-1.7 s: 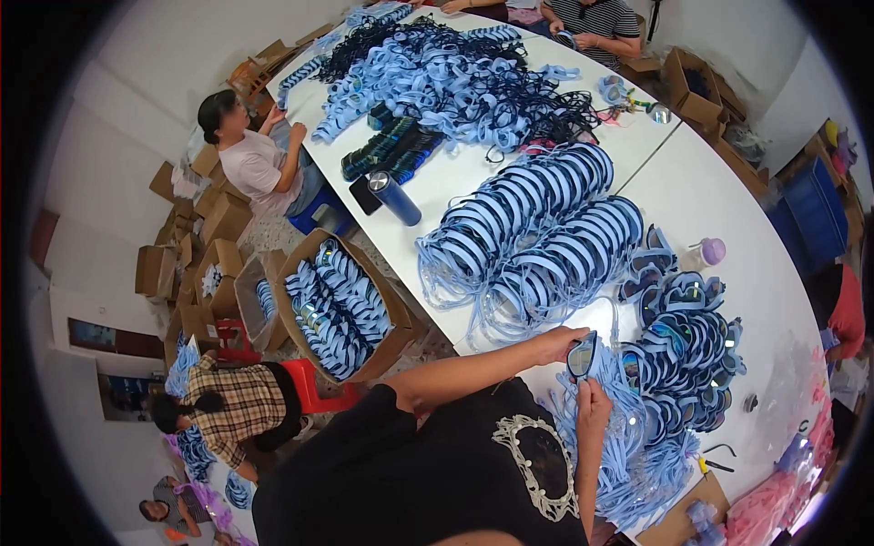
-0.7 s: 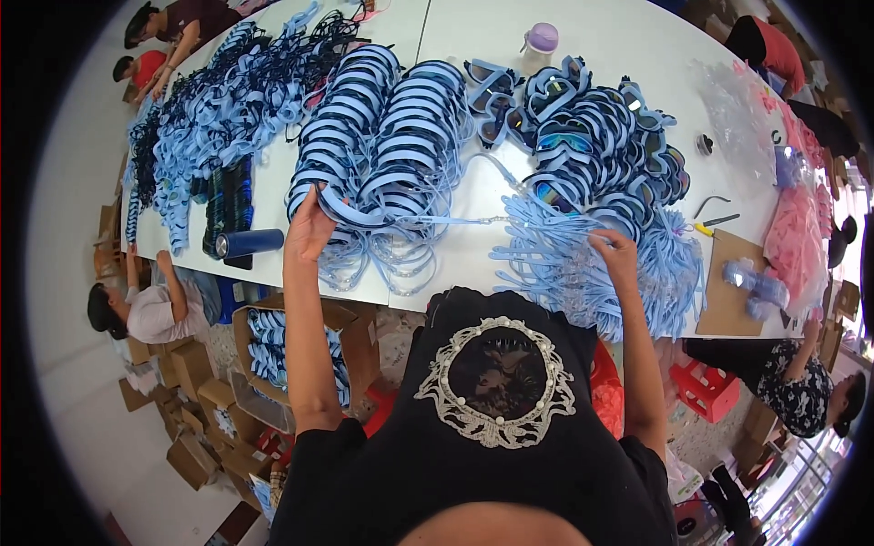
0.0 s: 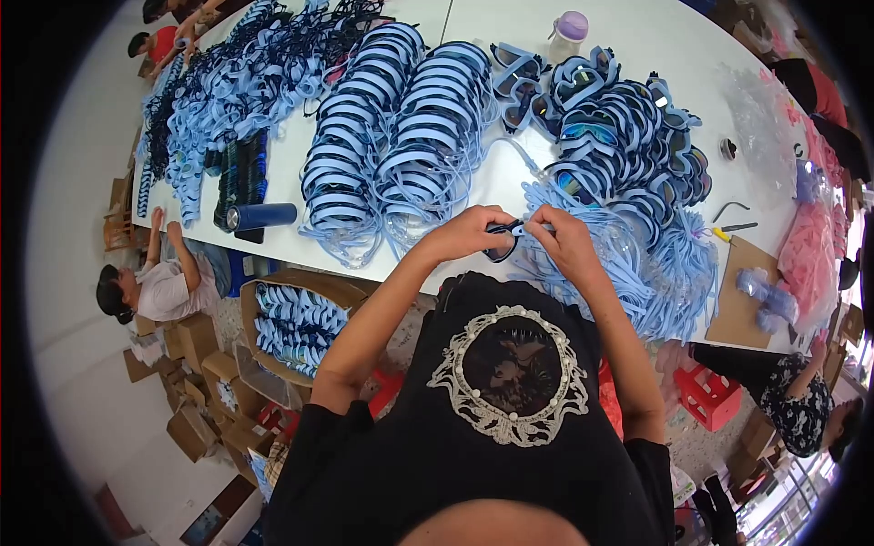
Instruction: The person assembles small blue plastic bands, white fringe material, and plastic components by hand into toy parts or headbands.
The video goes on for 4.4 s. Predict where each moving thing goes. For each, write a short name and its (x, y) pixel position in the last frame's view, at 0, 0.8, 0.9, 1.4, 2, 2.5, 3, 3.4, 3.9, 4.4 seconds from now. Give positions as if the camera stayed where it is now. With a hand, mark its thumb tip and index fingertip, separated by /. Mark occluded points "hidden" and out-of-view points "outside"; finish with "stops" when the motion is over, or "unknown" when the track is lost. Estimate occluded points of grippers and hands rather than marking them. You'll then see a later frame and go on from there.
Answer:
light blue swim goggles: (501, 242) (497, 264) (499, 262) (412, 218) (508, 229) (499, 256) (489, 260) (421, 220) (412, 222) (410, 236)
light blue goggle strap: (530, 228) (522, 232) (524, 229) (555, 206) (530, 223) (522, 245) (506, 247) (435, 259) (424, 258) (418, 262)
left hand: (513, 236)/(517, 235) (505, 230)/(513, 246) (507, 231)/(515, 246) (371, 183)/(384, 186) (515, 232)/(518, 225) (516, 255)/(513, 255) (484, 243)/(497, 242) (404, 253)/(413, 247) (381, 224)/(387, 234) (383, 247)/(376, 234)
right hand: (529, 227)/(537, 225) (531, 229)/(528, 218) (533, 225)/(532, 219) (655, 191)/(644, 190) (539, 221)/(545, 222) (522, 249)/(535, 251) (505, 223)/(509, 249) (464, 204)/(453, 220) (446, 226)/(442, 237) (504, 221)/(497, 218)

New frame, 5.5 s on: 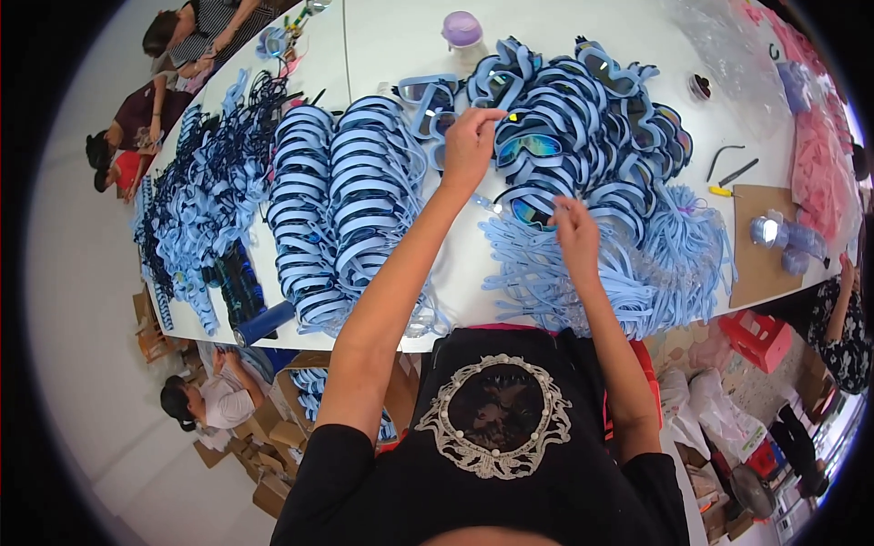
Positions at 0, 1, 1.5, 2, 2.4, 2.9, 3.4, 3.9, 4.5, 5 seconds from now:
light blue swim goggles: (530, 147) (484, 163) (506, 160) (537, 230) (530, 285) (517, 319) (478, 289) (392, 309) (378, 297) (377, 280)
light blue goggle strap: (482, 202) (514, 202) (532, 202) (580, 254) (555, 286) (526, 300) (481, 333) (464, 320) (516, 269) hidden
left hand: (491, 122)/(501, 115) (474, 157)/(468, 131) (510, 170)/(505, 153) (541, 245)/(541, 232) (536, 298)/(543, 273) (526, 319)/(518, 314) (458, 264)/(474, 258) (346, 282)/(359, 276) (337, 271)/(352, 270) (448, 222)/(453, 209)
right hand: (551, 217)/(550, 206) (455, 194)/(447, 185) (541, 221)/(539, 215) (579, 257)/(580, 255) (557, 285)/(565, 281) (520, 291)/(536, 298) (478, 341)/(479, 332) (491, 327)/(483, 310) (557, 277)/(554, 262) (627, 218)/(628, 204)

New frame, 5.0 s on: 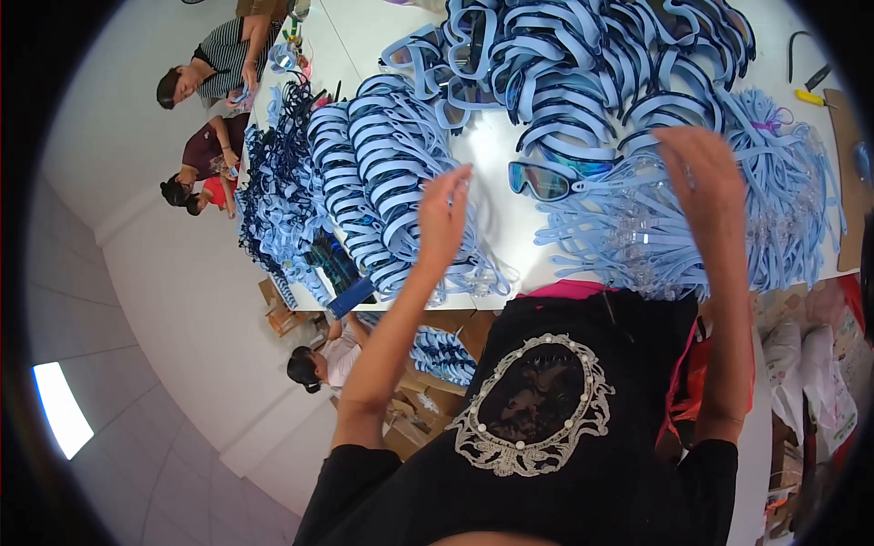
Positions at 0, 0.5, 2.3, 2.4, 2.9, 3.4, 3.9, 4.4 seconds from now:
left hand: (465, 187)/(469, 170) (415, 149)/(420, 138) (379, 140)/(379, 127) (378, 141)/(377, 128) (370, 145)/(367, 133) (367, 146)/(359, 132) (380, 145)/(383, 136) (378, 148)/(377, 138)
right hand: (668, 151)/(663, 129) (471, 174)/(459, 166) (411, 110)/(408, 86) (403, 108)/(402, 84) (393, 112)/(399, 94) (387, 161)/(389, 129) (407, 114)/(405, 118) (412, 142)/(408, 133)

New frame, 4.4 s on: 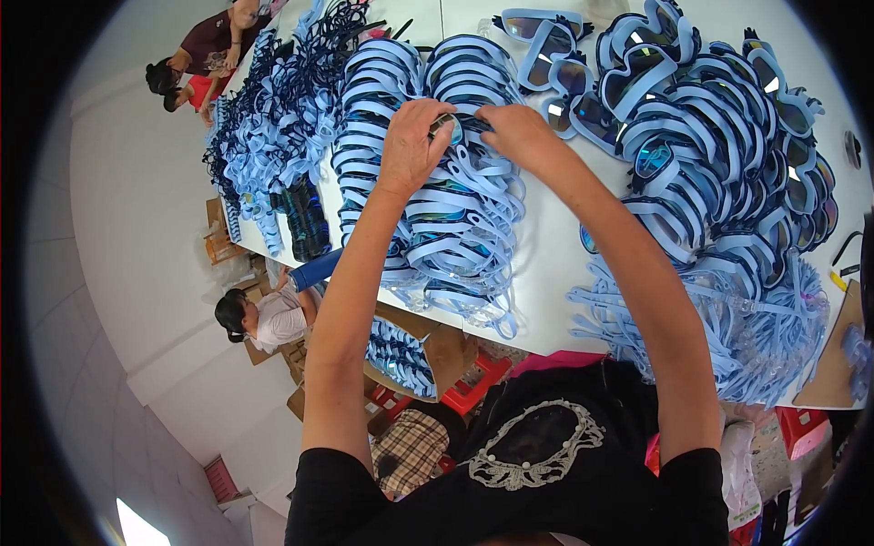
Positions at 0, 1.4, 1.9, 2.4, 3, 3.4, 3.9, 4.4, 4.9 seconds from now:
light blue swim goggles: hidden (474, 109) (469, 111) (476, 99) (583, 127) (577, 205) (575, 151) stops
nested row of blue swim goggles: (462, 172) (461, 183) (458, 189) (460, 196) (460, 192) (461, 185) stops
left hand: (450, 124)/(453, 112) (458, 136)/(472, 133) (486, 165)/(475, 155) (477, 156)/(471, 152) (473, 143)/(467, 142) (470, 92)/(480, 86) (424, 128)/(407, 107) (406, 168)/(410, 150) (420, 273)/(427, 262)
right hand: (483, 133)/(479, 119) (473, 120)/(477, 96) (471, 128)/(469, 103) (495, 109)/(497, 85) (595, 162)/(598, 125) (585, 220)/(592, 188) (516, 148)/(513, 118) (570, 155)/(553, 137) (527, 219)/(513, 191)

